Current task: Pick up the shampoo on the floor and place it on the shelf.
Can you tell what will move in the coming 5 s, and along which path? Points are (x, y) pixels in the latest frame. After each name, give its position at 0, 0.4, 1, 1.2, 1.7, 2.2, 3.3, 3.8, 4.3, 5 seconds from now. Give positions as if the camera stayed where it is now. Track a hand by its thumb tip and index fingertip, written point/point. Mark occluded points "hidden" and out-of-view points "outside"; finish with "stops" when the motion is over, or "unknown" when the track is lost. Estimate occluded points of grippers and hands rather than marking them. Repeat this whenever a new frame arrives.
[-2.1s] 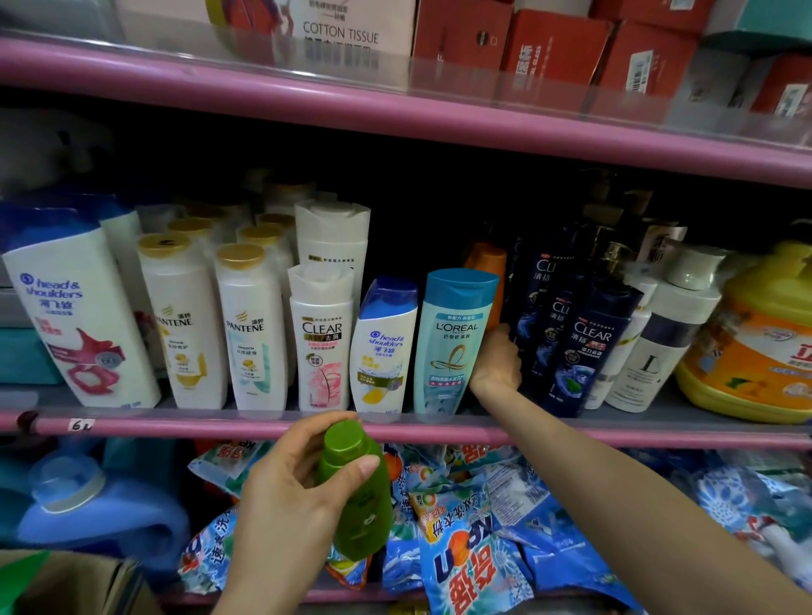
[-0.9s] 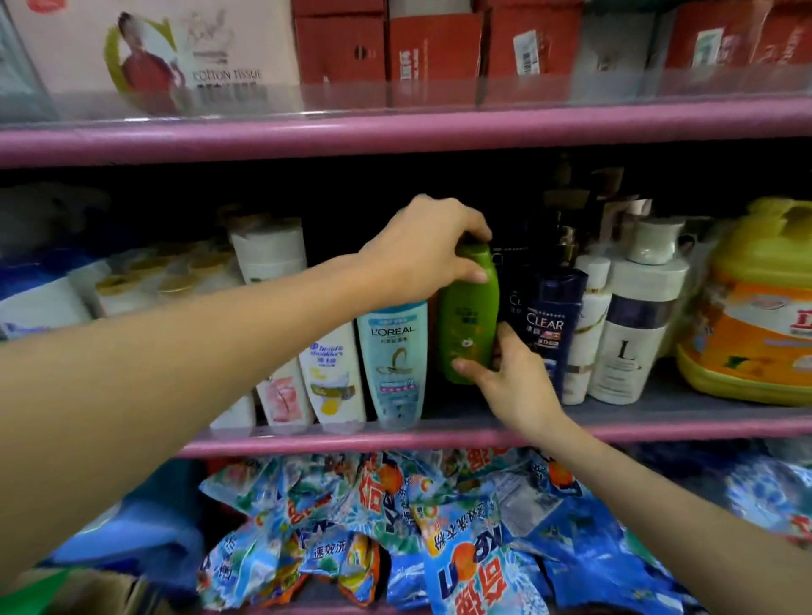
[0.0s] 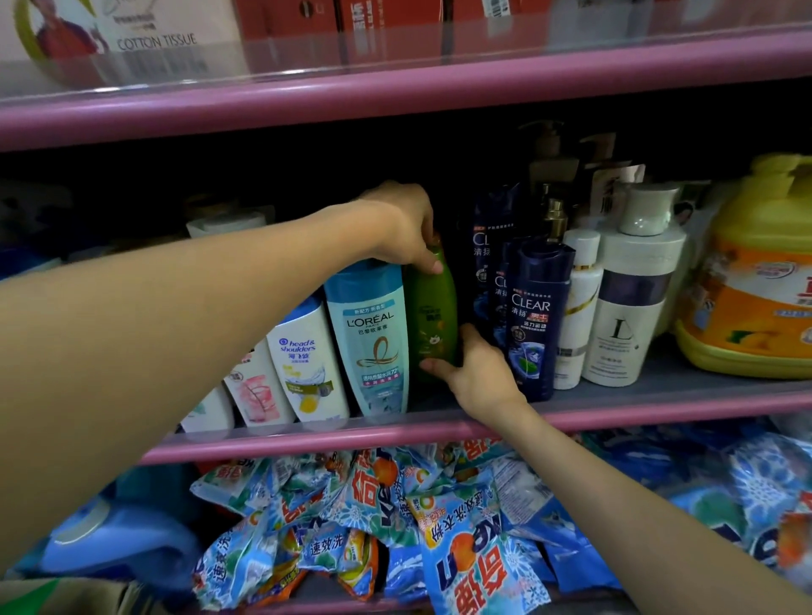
left hand: (448, 265)/(430, 234) (395, 298)/(383, 269) (437, 261)/(428, 226) (435, 269)/(432, 234) (433, 269)/(427, 233) (436, 263)/(424, 220) outside outside outside outside
right hand: (422, 357)/(448, 338) (423, 364)/(450, 343) (423, 363)/(448, 341) (423, 360)/(446, 339) (424, 358)/(452, 335) (435, 366)/(464, 342) outside outside outside outside

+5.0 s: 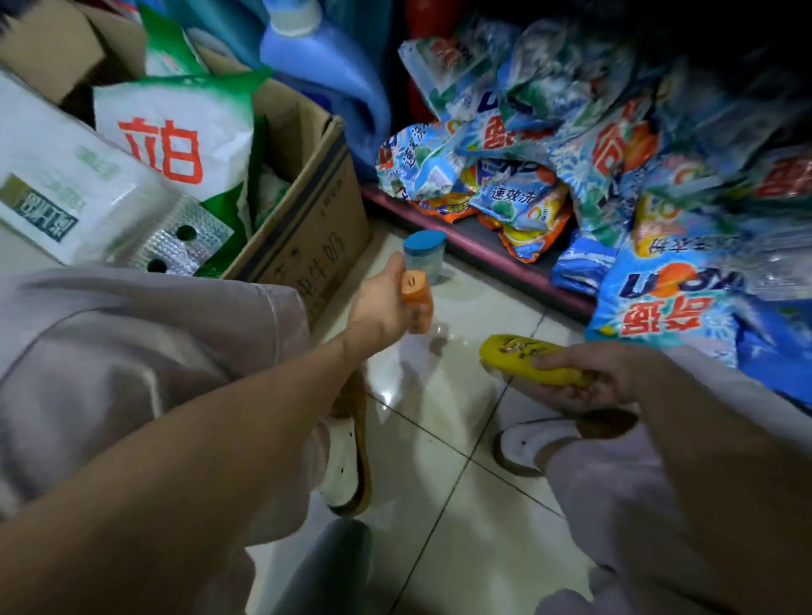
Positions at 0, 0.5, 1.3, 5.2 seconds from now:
yellow shampoo bottle: (535, 360) (637, 262) hidden outside
orange shampoo bottle: (416, 299) (501, 144) hidden hidden
left hand: (420, 303)/(412, 275) (565, 72)/(537, 35) unknown
right hand: (531, 365)/(543, 368) (664, 285)/(669, 251) unknown

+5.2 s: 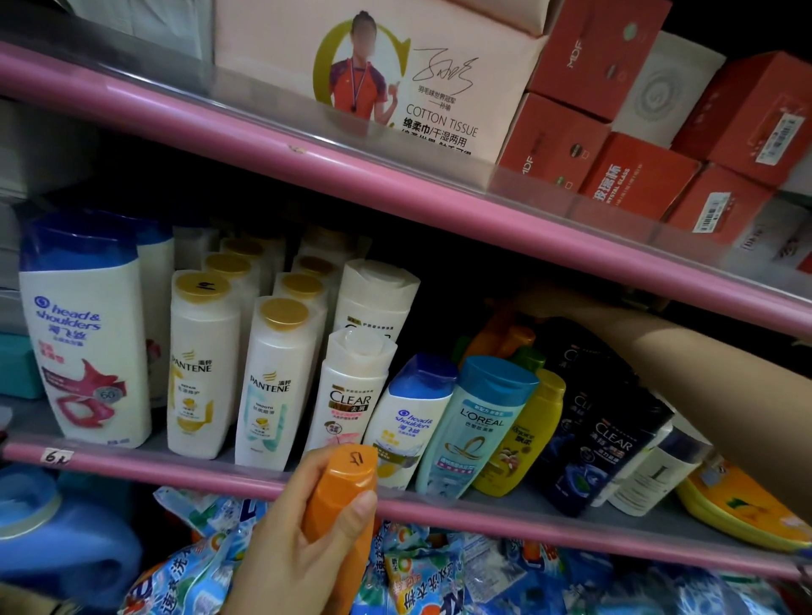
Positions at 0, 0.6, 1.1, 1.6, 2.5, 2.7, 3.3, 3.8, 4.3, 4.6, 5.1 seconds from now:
yellow shampoo bottle: (523, 434) (523, 434) (523, 434) (523, 434) (527, 436) (527, 439) (536, 436) (613, 476) stops
orange shampoo bottle: hidden hidden (350, 543) (349, 541) (354, 549) (357, 551) (360, 558) (410, 612) (606, 446) (553, 434) (526, 448)

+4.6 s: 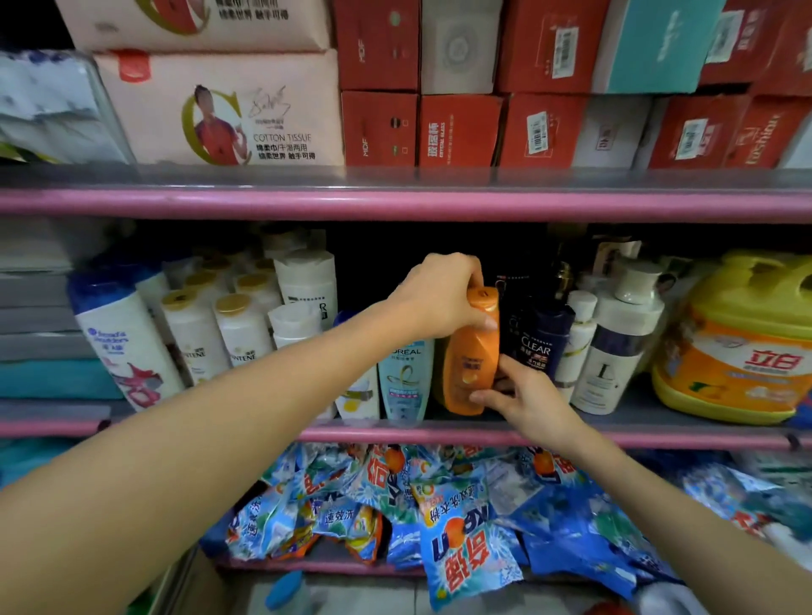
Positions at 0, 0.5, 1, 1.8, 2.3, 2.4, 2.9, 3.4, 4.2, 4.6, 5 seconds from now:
orange shampoo bottle: (471, 353) (459, 368) (457, 365) (450, 368) stops
teal L'Oreal shampoo bottle: (288, 596) (288, 596) (288, 596) (288, 596) (288, 596) (293, 587) (284, 602) (334, 521) (360, 374) (359, 354) (396, 352)
teal L'Oreal shampoo bottle: (406, 374) (406, 374) (406, 374) (406, 374) (406, 374) (406, 374) (406, 374) (406, 374) (419, 357) (416, 340) (412, 328)
left hand: (501, 325)/(481, 290) (478, 342)/(465, 302) (481, 334)/(453, 297) (330, 566)/(335, 559) (277, 612)/(272, 568) (291, 610)/(283, 572) (289, 592)/(283, 568) (350, 478)/(340, 449) (380, 323)/(367, 306) (378, 305)/(365, 289) (418, 315)/(406, 280)
right hand: (471, 393)/(474, 371) (461, 408)/(465, 387) (458, 407)/(462, 383) (362, 567)/(360, 549) (299, 599)/(297, 560) (301, 600)/(293, 559) (281, 604)/(280, 559) (369, 493)/(355, 428) (400, 312)/(406, 295) (398, 302)/(404, 289) (410, 289)/(398, 284)

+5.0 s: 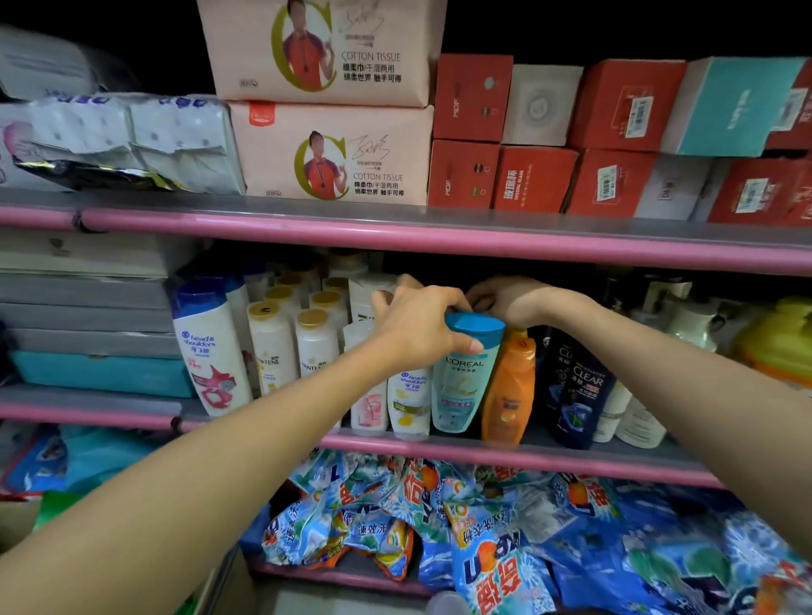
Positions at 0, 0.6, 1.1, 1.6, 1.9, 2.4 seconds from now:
teal L'Oreal shampoo bottle: (473, 352) (471, 335) (469, 320) (459, 322) stops
left hand: (487, 340)/(473, 307) (485, 354)/(466, 324) (484, 354)/(455, 321) (427, 353)/(430, 316) (420, 353)/(428, 319) (418, 351)/(427, 315)
right hand: (471, 315)/(458, 309) (463, 322)/(456, 306) (468, 322)/(464, 304) (451, 335)/(450, 301) (458, 361)/(460, 322) (458, 360)/(463, 321)

